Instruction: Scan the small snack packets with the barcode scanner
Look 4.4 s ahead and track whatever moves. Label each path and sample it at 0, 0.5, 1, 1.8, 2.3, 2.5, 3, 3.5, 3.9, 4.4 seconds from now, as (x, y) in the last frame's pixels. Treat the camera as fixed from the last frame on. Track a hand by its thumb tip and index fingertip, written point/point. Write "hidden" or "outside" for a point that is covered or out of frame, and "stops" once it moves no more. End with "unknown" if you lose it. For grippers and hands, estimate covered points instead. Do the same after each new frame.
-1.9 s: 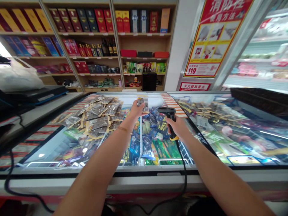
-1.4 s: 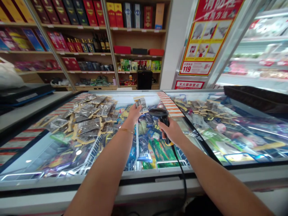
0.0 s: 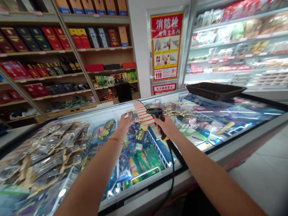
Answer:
black and yellow barcode scanner: (159, 118) (193, 111) (159, 117) (134, 129) (132, 130) (133, 129) (133, 132) (130, 134) (131, 134) (139, 125)
small tan-edged snack packet: hidden hidden hidden hidden (53, 120) (82, 108) (115, 121) (116, 121) (115, 121) (119, 122)
left hand: (133, 115)/(129, 113) (166, 104)/(164, 102) (141, 112)/(140, 108) (59, 124)/(47, 127) (61, 123)/(46, 121) (88, 112)/(85, 111) (116, 121)/(116, 122) stops
right hand: (154, 119)/(156, 121) (186, 110)/(189, 112) (154, 117)/(157, 119) (128, 130)/(133, 130) (126, 132)/(132, 132) (127, 132)/(132, 132) (127, 136)/(131, 136) (125, 139)/(129, 139) (126, 138)/(130, 138) (133, 126)/(136, 127)

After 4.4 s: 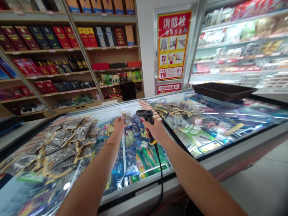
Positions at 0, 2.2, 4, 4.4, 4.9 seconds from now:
black and yellow barcode scanner: (148, 121) (144, 123) (140, 126) (174, 112) (211, 108)
small tan-edged snack packet: hidden (78, 119) (122, 116) (146, 108) (184, 104)
left hand: (123, 117)/(124, 117) (79, 115)/(69, 118) (122, 120)/(121, 118) (146, 110)/(145, 108) (180, 100)/(178, 97)
right hand: (143, 122)/(146, 123) (139, 125)/(143, 125) (136, 130)/(138, 130) (168, 112)/(172, 115) (204, 108)/(207, 110)

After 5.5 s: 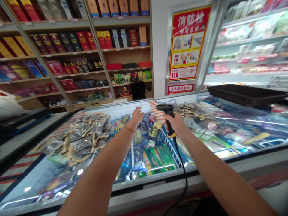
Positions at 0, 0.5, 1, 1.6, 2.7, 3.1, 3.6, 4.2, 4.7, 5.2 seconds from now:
black and yellow barcode scanner: (169, 115) (151, 125) (151, 126) (148, 127) (150, 124) (188, 115) (221, 113) (167, 114) (154, 124) (155, 124)
small tan-edged snack packet: hidden (101, 121) (119, 113) (132, 117) (147, 112) (153, 110) (192, 105) hidden hidden hidden
left hand: (143, 113)/(142, 109) (106, 120)/(95, 123) (122, 115)/(117, 114) (132, 119)/(131, 117) unknown
right hand: (163, 115)/(167, 117) (146, 126)/(150, 127) (146, 126)/(150, 127) (144, 131)/(147, 131) (147, 127)/(149, 129) (182, 116)/(185, 118) (213, 112)/(216, 114) (161, 114)/(164, 117) (149, 125)/(153, 126) (149, 125)/(153, 126)

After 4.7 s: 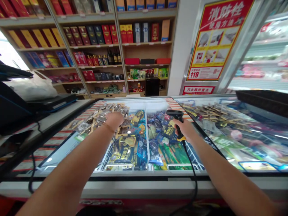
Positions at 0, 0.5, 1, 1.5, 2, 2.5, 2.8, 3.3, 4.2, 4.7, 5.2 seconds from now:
black and yellow barcode scanner: (178, 120) (179, 120) (177, 122) (174, 123) (173, 124) (175, 122) (174, 123) (176, 121) (272, 117) (231, 113) (181, 117)
small tan-edged snack packet: hidden (135, 115) (153, 110) (152, 110) (153, 110) (152, 110) (152, 110) (153, 110) hidden hidden hidden
left hand: (124, 121)/(120, 120) (138, 113)/(133, 111) (152, 112)/(151, 110) (152, 112)/(151, 111) (152, 112)/(151, 110) (152, 112)/(150, 110) (151, 111)/(149, 110) (151, 111)/(150, 110) (223, 102)/(215, 98) (192, 106)/(188, 103) (139, 136)/(141, 128)
right hand: (172, 120)/(176, 122) (173, 121)/(176, 122) (171, 123)/(174, 124) (169, 126)/(171, 127) (169, 126)/(171, 127) (170, 125)/(172, 126) (170, 126)/(172, 127) (171, 123)/(173, 124) (259, 115)/(265, 118) (223, 112)/(228, 115) (176, 117)/(180, 120)

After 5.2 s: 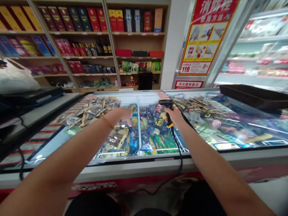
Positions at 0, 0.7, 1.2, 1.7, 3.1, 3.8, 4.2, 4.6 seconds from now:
black and yellow barcode scanner: (168, 109) (171, 113) (170, 112) (168, 112) (167, 113) (200, 106) (239, 104) (212, 105)
small tan-edged snack packet: hidden (152, 115) (149, 107) (147, 100) (150, 101) (169, 99) hidden hidden
left hand: (130, 127)/(132, 120) (151, 120)/(149, 113) unknown
right hand: (164, 109)/(167, 111) (166, 113)/(169, 115) (165, 112)/(169, 113) (163, 113)/(167, 114) (161, 115)/(165, 117) (195, 106)/(198, 108) (230, 103)/(235, 106) (205, 104)/(208, 107)

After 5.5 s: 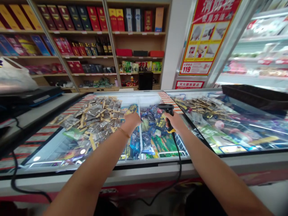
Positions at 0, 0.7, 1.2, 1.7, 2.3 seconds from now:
left hand: (139, 120)/(138, 116) (139, 114)/(136, 110) (144, 106)/(142, 105) (142, 104)/(141, 103) (144, 105)/(140, 102)
right hand: (163, 114)/(166, 115) (163, 113)/(165, 115) (163, 113)/(166, 114) (159, 117)/(162, 118) (159, 118)/(160, 119)

